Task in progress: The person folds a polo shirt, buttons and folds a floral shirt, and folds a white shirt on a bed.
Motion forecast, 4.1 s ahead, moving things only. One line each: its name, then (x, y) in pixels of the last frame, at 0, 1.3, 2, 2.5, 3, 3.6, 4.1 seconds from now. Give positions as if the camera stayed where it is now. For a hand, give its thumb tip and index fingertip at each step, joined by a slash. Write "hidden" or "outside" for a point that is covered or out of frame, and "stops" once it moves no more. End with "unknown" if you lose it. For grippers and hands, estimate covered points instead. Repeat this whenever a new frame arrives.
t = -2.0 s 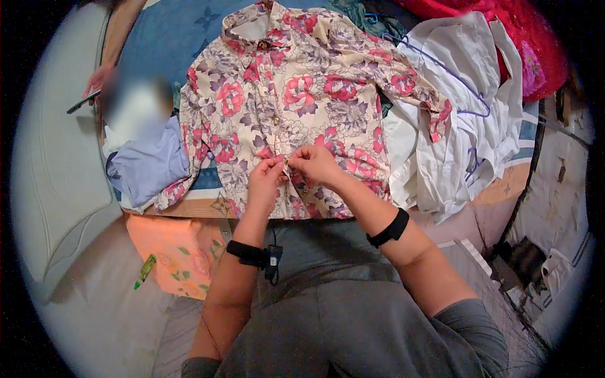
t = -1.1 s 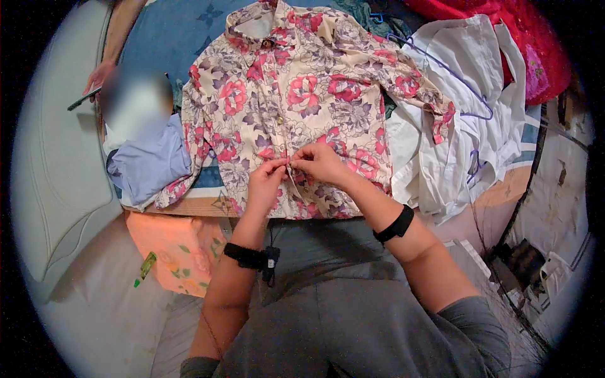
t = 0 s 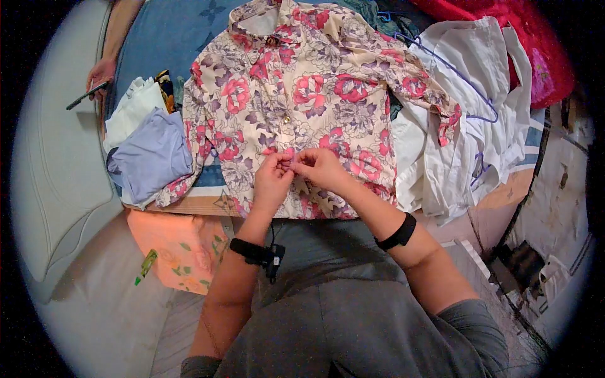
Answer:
left hand: (292, 170)/(289, 158) (307, 196)/(296, 186) (302, 196)/(296, 186) (299, 201)/(299, 196) (299, 203)/(299, 197) (303, 206)/(303, 198) (307, 207)/(307, 198)
right hand: (295, 165)/(296, 164) (316, 192)/(316, 185) (314, 196)/(312, 190) (310, 204)/(312, 199) (309, 203)/(310, 201) (311, 201)/(312, 202) (312, 202)/(309, 189)

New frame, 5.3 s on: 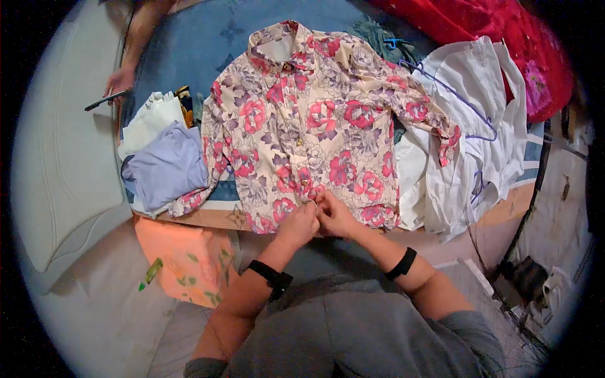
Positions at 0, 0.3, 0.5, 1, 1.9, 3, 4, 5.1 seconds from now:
floral button-up shirt: (310, 134) (310, 131) (310, 131) (298, 142) (277, 281) (312, 114) (305, 118) (308, 128)
left hand: (314, 217)/(312, 208) (261, 163)/(252, 157) (214, 119)/(193, 103) (164, 132)/(167, 132) (149, 308)/(146, 306) (241, 166)/(232, 165) (241, 173)/(240, 175) (184, 163)/(186, 157)
right hand: (318, 212)/(316, 200) (345, 148)/(348, 142) (376, 72)/(387, 57) (412, 68)/(410, 60) (519, 281)/(521, 277) (397, 164)/(402, 163) (390, 153)/(392, 149) (441, 139)/(440, 139)

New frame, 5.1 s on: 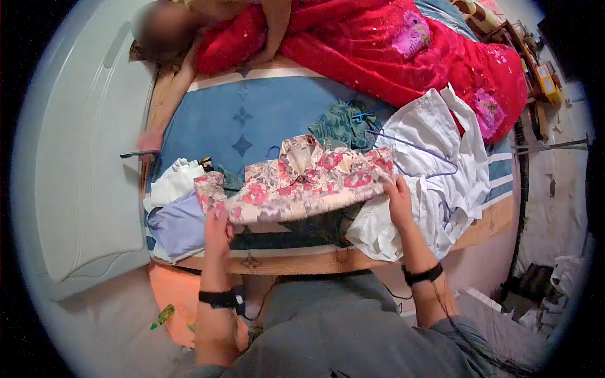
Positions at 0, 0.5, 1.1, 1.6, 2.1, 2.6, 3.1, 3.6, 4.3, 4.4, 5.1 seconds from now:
floral button-up shirt: (302, 187) (294, 115) (316, 209) (318, 206) (335, 202) (340, 194) (334, 197) (328, 198) (304, 206) (300, 205) (286, 207)
left hand: (221, 210)/(222, 207) (182, 164)/(177, 160) (263, 246)/(262, 242) (318, 239)/(325, 229) (358, 220)/(361, 205) (367, 199)/(368, 183) (365, 226)/(363, 214) (325, 215)/(330, 203) (248, 215)/(245, 215) (249, 217)/(247, 217) (262, 231)/(257, 220)
right hand: (387, 181)/(387, 182) (430, 133)/(438, 131) (376, 235)/(385, 225) (386, 157)/(392, 157) (441, 208)/(438, 199) (473, 202)/(470, 190) (407, 232)/(396, 219) (375, 204)/(369, 194) (345, 217)/(345, 207) (328, 214)/(327, 205) (251, 158)/(255, 144)

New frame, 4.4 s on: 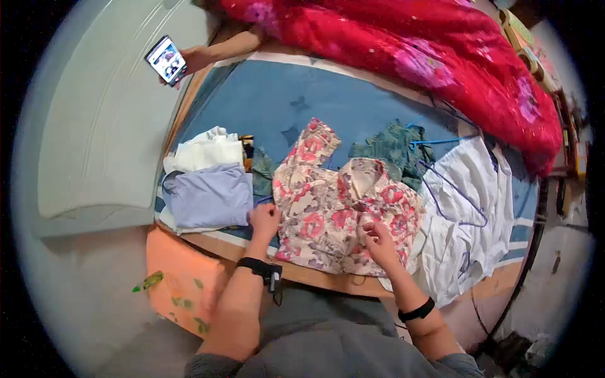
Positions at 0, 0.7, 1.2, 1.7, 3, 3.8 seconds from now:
floral button-up shirt: (338, 217) (324, 216) (281, 217) (295, 217) (351, 217) (350, 221)
left hand: (279, 213)/(276, 212) (290, 233)/(288, 219) (248, 213)/(257, 196) (190, 222)/(197, 213) (319, 242)/(317, 222) (279, 227)/(281, 219)
right hand: (365, 235)/(366, 226) (298, 150)/(306, 137) (221, 188)/(216, 183) (225, 232)/(213, 216) (373, 240)/(366, 235) (343, 280)/(339, 258)

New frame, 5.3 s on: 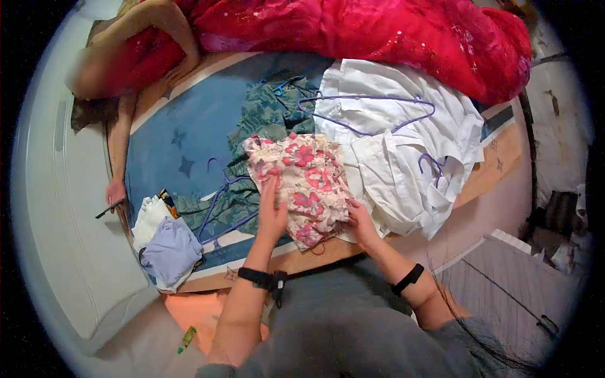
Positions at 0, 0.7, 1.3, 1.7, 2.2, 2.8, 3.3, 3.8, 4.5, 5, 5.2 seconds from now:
floral button-up shirt: (302, 187) (315, 186) (312, 190) (313, 202) (301, 188) (310, 217) (172, 261) (167, 249) stops
bright white shirt: (402, 132) (402, 132) (402, 132) (402, 132) (402, 132) (402, 132) (402, 132) (402, 132) (414, 143) (445, 68) (426, 50)
left hand: (286, 203)/(275, 178) (310, 243)/(314, 228) (300, 245)/(307, 232) (291, 232)/(290, 220) (284, 208)/(257, 206) (272, 223)/(269, 219) (152, 293)/(140, 284) (203, 285)/(190, 276) (267, 274)/(266, 260) (312, 273)/(309, 257) (321, 268)/(318, 253)
right hand: (347, 208)/(343, 199) (353, 211)/(366, 195) (348, 218)/(348, 207) (355, 209)/(344, 211) (321, 190)/(328, 169) (306, 233)/(304, 210) (168, 281)/(166, 265) (280, 253)/(281, 236) (419, 216)/(432, 206) unknown

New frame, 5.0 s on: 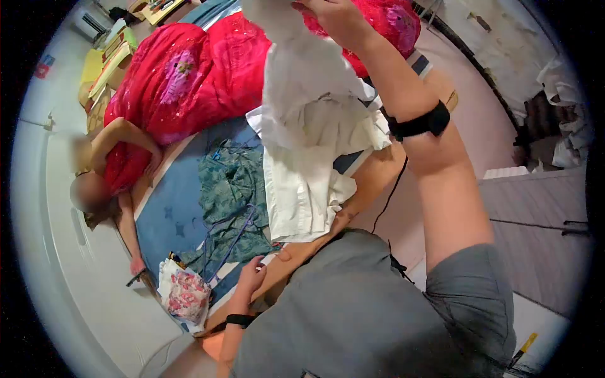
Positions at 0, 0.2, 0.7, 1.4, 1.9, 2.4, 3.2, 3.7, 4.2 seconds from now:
cream white shirt: (304, 189) (304, 189) (305, 152) (286, 171) (281, 174) (292, 176) (257, 258) (201, 329) (223, 292)
purple hanger: (343, 157) (343, 157) (343, 157) (343, 157) (343, 157) (343, 157) (343, 157) (245, 203) (154, 250)
left hand: (265, 268)/(261, 258) (270, 263)/(267, 254) (257, 240)/(253, 234) (260, 222)/(266, 215) (267, 231)/(270, 223) (268, 245)/(267, 241) (226, 316)/(230, 308) (179, 318)/(176, 306) (151, 341)/(159, 341)
right hand: outside (341, 70)/(342, 63) (276, 200)/(285, 202) (324, 164)/(328, 157) (329, 151)/(327, 157) (373, 156)/(368, 160) (319, 325)/(316, 313) outside/(202, 368) (234, 328)/(236, 318)

